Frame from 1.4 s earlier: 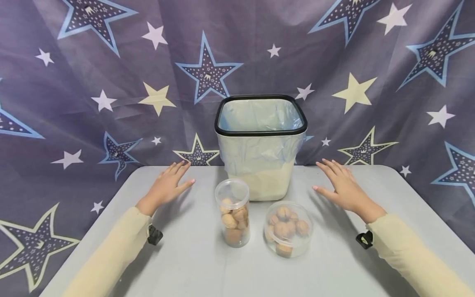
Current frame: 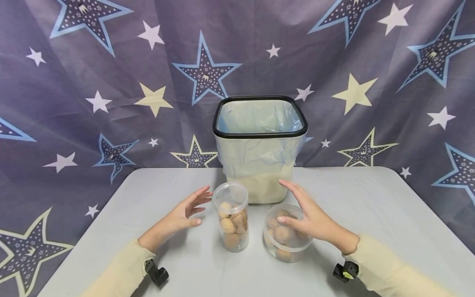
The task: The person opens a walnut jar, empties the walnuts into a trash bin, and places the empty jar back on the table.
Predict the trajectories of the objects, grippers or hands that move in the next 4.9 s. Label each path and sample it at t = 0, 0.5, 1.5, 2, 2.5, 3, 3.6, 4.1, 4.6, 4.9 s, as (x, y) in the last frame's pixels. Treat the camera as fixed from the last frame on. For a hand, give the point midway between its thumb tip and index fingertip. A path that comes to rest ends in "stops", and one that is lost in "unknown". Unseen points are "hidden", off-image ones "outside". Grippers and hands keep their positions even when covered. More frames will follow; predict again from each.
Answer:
tall clear plastic walnut jar: (232, 221) (232, 221) (233, 221) (233, 220) (237, 217) (243, 209) (250, 202) (255, 199) stops
clear plastic jar lid: (230, 196) (230, 196) (230, 197) (231, 197) (239, 192) (253, 181) (269, 174) (281, 172) (285, 177) (288, 180)
left hand: (201, 201) (211, 211) (225, 227) (232, 229) (231, 224) (231, 215) (235, 209) (240, 205) stops
right hand: (275, 198) (259, 200) (226, 196) (225, 196) (233, 192) (245, 182) (262, 172) (274, 170) (279, 173) (279, 176)

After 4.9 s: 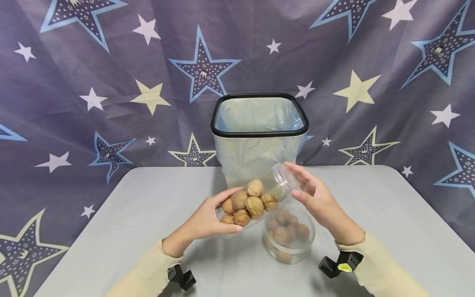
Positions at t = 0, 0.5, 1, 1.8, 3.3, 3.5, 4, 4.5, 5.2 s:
tall clear plastic walnut jar: (256, 201) (254, 203) (253, 203) (249, 204) (249, 202) (249, 202) (249, 205) (248, 202) (246, 200)
clear plastic jar lid: (288, 180) (287, 186) (285, 188) (283, 189) (282, 190) (282, 191) (283, 195) (282, 192) (279, 189)
right hand: (280, 176) (280, 183) (280, 186) (278, 188) (276, 189) (276, 189) (279, 193) (280, 186) (278, 193)

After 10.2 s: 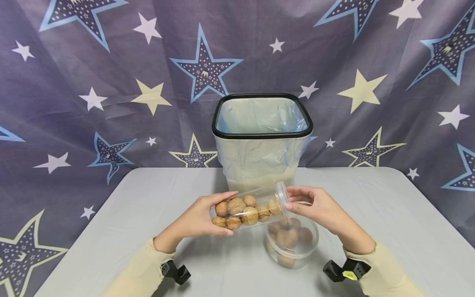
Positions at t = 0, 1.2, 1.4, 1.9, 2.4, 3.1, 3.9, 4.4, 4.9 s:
clear plastic jar lid: (283, 199) (284, 197) (283, 194) (283, 192) (283, 191) (283, 193) (284, 195) (282, 187) (283, 188)
right hand: (281, 197) (283, 195) (284, 190) (280, 194) (281, 194) (283, 193) (285, 194) (283, 186) (283, 187)

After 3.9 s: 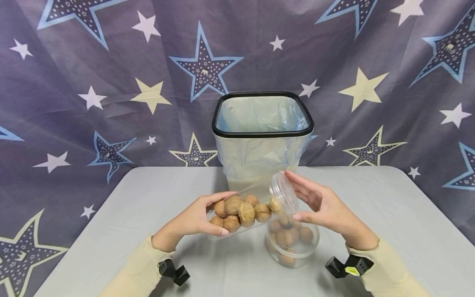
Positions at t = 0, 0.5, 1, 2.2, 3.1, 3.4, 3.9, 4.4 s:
right hand: (285, 193) (283, 185) (283, 187) (285, 183) (283, 189) (284, 190) (286, 186) (285, 187)

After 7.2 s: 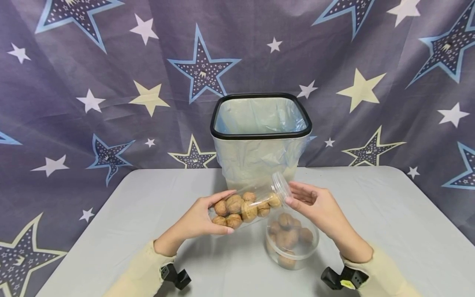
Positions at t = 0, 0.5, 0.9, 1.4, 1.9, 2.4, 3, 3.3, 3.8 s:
clear plastic jar lid: (282, 189) (283, 189) (284, 191) (286, 189) (289, 188) (299, 188) (315, 197) (322, 200) (324, 212)
right hand: (282, 190) (281, 188) (281, 189) (284, 188) (286, 186) (295, 186) (312, 194) (319, 194) (317, 207)

